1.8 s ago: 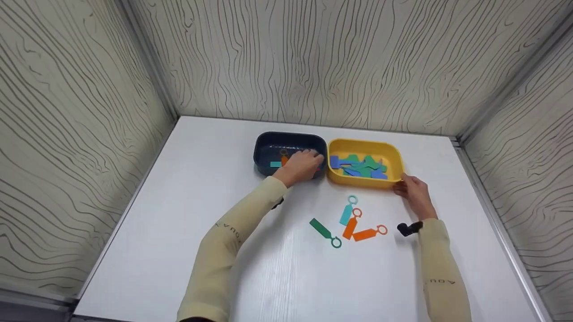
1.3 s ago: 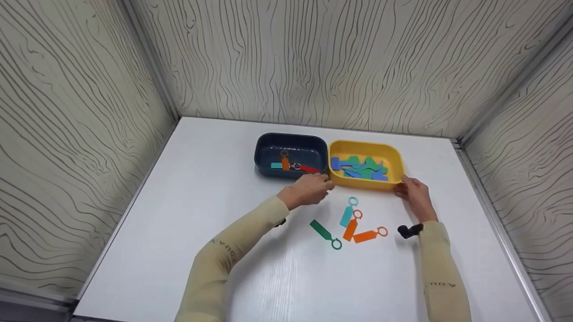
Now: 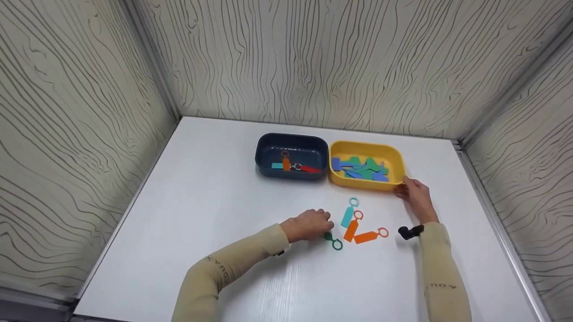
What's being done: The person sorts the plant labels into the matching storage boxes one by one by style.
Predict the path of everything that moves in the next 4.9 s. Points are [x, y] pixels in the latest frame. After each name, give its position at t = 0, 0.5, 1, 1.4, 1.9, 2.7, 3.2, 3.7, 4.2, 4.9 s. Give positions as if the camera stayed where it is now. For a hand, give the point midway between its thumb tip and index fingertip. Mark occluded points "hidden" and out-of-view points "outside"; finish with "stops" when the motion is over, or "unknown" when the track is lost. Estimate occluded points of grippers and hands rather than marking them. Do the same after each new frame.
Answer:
green plant label with ring: [327, 235] [327, 235] [326, 228] [324, 205] [320, 172] [309, 157] [306, 154] [302, 166] stops
left hand: [333, 240] [332, 239] [330, 231] [325, 210] [320, 181] [312, 165] [309, 161] [305, 159] [319, 160] [339, 181]

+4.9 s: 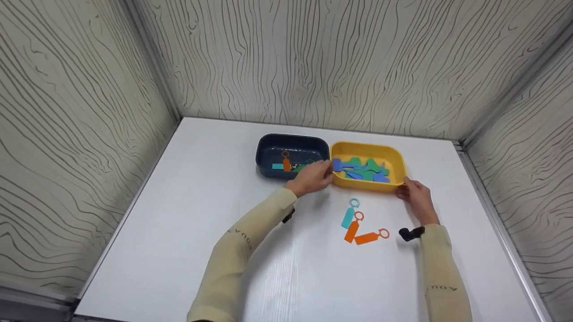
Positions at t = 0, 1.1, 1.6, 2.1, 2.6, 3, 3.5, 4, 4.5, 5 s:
light blue plant label with ring: [350, 214] [352, 212] [347, 211] [344, 213] [343, 213] [338, 207] [330, 184] [318, 163] [308, 156] [303, 159]
orange plant label with ring: [354, 227] [354, 227] [343, 224] [338, 222] stops
left hand: [339, 181] [359, 221] [352, 219] [347, 218] [348, 217] [342, 214] [334, 190] [322, 169] [314, 162] [312, 156]

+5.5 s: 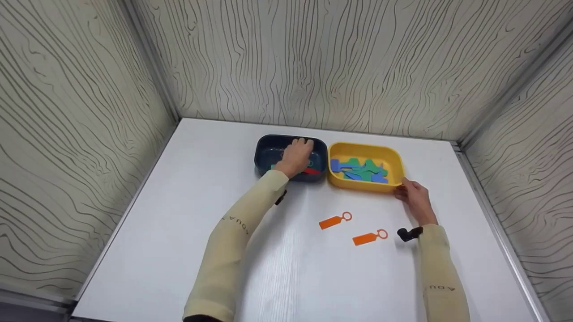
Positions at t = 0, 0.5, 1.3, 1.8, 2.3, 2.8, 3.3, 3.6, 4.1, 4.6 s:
orange plant label with ring: [335, 221] [335, 221] [335, 221] [337, 220] [337, 222] [337, 223] [341, 224] [338, 218] [325, 185] [316, 161]
left hand: [316, 160] [328, 170] [342, 205] [344, 223] [340, 227] [340, 226] [345, 226] [341, 222] [327, 191] [316, 168]

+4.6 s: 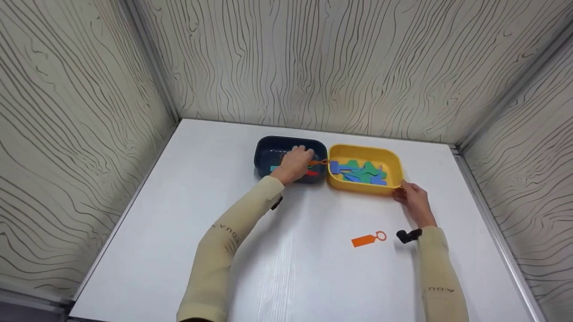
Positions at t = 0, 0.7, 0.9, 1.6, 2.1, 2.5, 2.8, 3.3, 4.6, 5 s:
orange plant label with ring: [316, 163] [311, 156] [312, 156] [304, 165] stops
left hand: [316, 169] [313, 163] [314, 161] [318, 159] [337, 173] [348, 193] [358, 205] [366, 226] [364, 241] [366, 240]

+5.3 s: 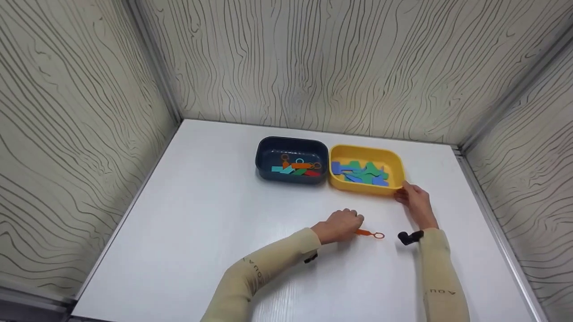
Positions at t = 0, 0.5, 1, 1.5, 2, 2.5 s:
orange plant label with ring: [366, 233] [348, 205] [327, 175] [308, 158] [300, 152] [288, 164]
left hand: [363, 235] [345, 210] [326, 181] [308, 166] [299, 160] [293, 151]

